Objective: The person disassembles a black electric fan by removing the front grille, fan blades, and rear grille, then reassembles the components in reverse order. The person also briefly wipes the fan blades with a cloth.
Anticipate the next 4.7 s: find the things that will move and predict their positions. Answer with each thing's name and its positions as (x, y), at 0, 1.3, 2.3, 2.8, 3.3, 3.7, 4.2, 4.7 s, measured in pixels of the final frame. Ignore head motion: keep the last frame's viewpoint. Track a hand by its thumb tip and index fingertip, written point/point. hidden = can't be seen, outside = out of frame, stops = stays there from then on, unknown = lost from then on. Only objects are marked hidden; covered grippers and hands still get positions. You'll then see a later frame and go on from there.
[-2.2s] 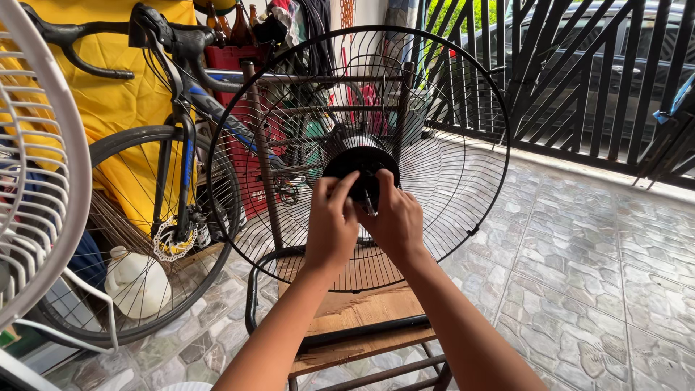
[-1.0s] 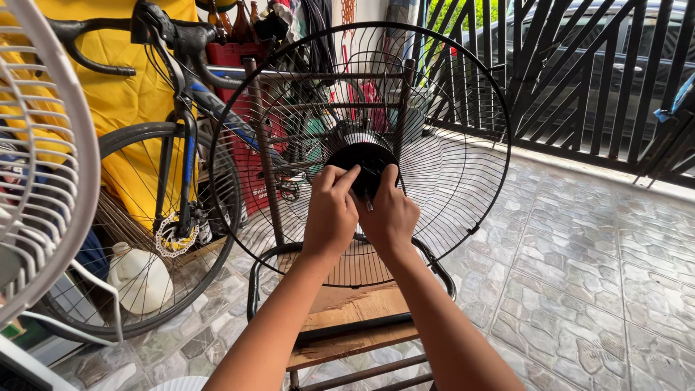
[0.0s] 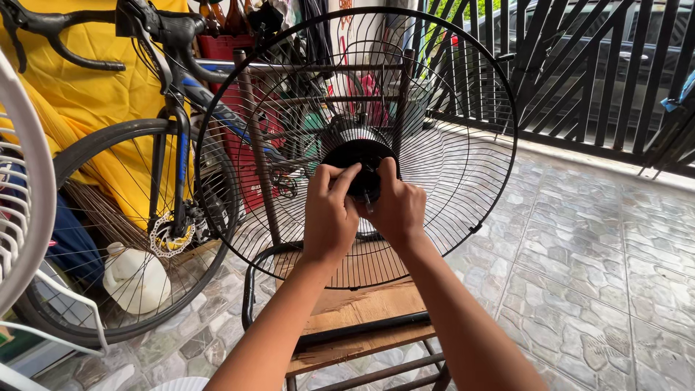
black grille lock nut: (366, 180) (362, 181) (357, 159) stops
left hand: (343, 195)/(356, 165) (340, 192)/(355, 167) (324, 177)/(328, 145) outside/(28, 359) unknown
right hand: (349, 191)/(382, 173) (342, 188)/(379, 171) (372, 215)/(379, 156) outside unknown

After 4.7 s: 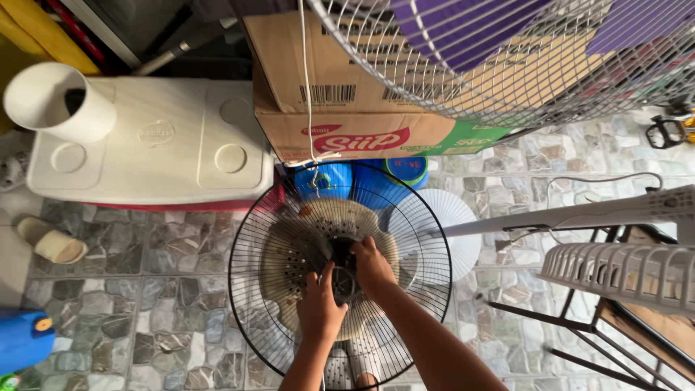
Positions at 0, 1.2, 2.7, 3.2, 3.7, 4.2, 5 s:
translucent grey fan blade: (339, 283) outside outside outside outside outside outside
small grey blade cap: (352, 254) outside hidden hidden hidden hidden hidden
left hand: (346, 305)/(328, 263) outside outside outside outside outside outside
right hand: (358, 261)/(351, 248) outside outside outside outside outside outside

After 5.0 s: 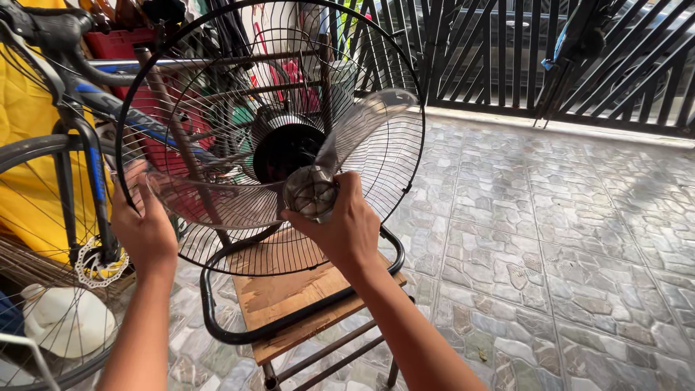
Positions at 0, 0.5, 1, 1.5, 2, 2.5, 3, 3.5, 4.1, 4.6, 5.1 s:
translucent grey fan blade: (311, 192) (311, 193) (314, 185) (311, 188) (306, 193) (310, 187) (305, 172) (304, 176) (299, 177) (304, 176) (306, 175)
left hand: (140, 177)/(128, 164) (115, 178)/(163, 190) (118, 177)/(165, 180) (118, 178)/(166, 176) (107, 144)/(154, 145) (112, 135)/(164, 138) (115, 143)/(165, 147) (114, 141)/(161, 147) (274, 192)/(255, 155) (302, 205)/(311, 166) (304, 205)/(307, 158)
right hand: (284, 216)/(338, 184) (293, 216)/(334, 179) (291, 207)/(339, 173) (291, 213)/(336, 175) (296, 222)/(326, 174) (292, 216)/(335, 171) (287, 197)/(328, 169) (286, 205)/(343, 160) (335, 177)/(332, 179) (357, 185)/(332, 186) (319, 193)/(341, 160)

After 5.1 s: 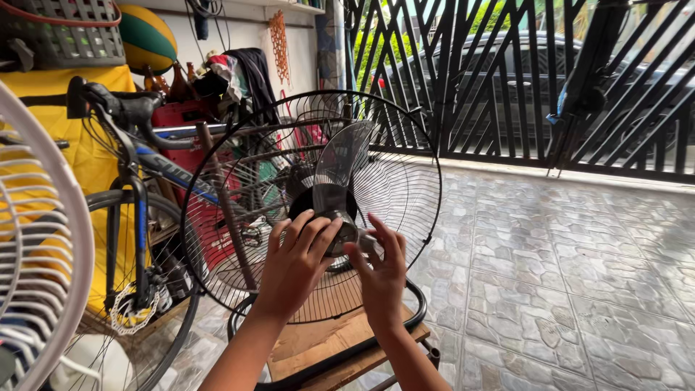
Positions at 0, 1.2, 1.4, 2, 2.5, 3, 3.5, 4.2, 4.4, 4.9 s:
small grey blade cap: (367, 242) (345, 239) (342, 243) (350, 241) (345, 243) (345, 244) (343, 244) (347, 241) (350, 239) (342, 242)
right hand: (349, 248)/(368, 219) (341, 240)/(350, 260) (353, 230)/(338, 269) (340, 247)/(351, 260) (354, 237)/(337, 261) (337, 259)/(330, 244) (339, 257)/(344, 240) (345, 238)/(341, 261) (343, 240)/(353, 252) (334, 256)/(347, 241)

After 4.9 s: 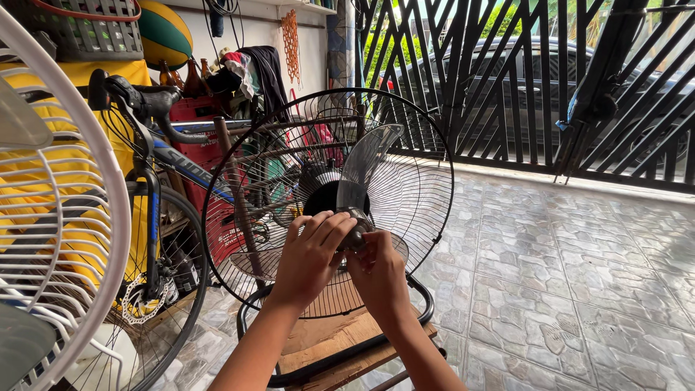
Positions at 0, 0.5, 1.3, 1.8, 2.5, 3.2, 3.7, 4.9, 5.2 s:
right hand: (349, 252)/(362, 238) (363, 234)/(368, 252) (348, 248)/(363, 248) (346, 248)/(365, 251) (347, 249)/(364, 248) (364, 233)/(354, 260) (345, 257)/(352, 235) (374, 259)/(371, 241) (363, 261)/(374, 241)

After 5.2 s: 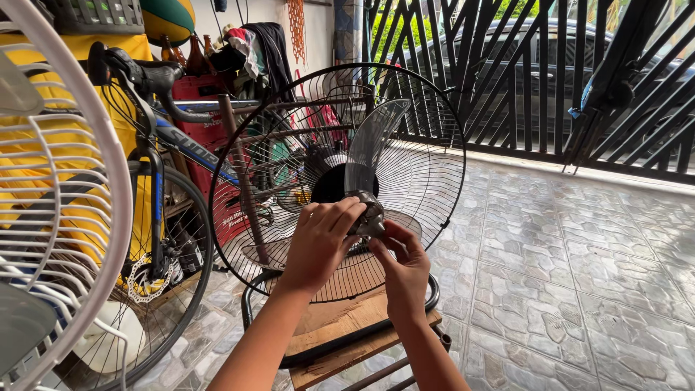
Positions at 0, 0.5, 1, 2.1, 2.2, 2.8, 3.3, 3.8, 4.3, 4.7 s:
right hand: (373, 243)/(384, 223) (366, 241)/(374, 219) (366, 241)/(368, 222) (368, 222)/(378, 244) (378, 217)/(368, 247) (361, 228)/(378, 234) (372, 221)/(368, 253) (360, 231)/(383, 233) (360, 230)/(380, 234) (365, 237)/(363, 217)

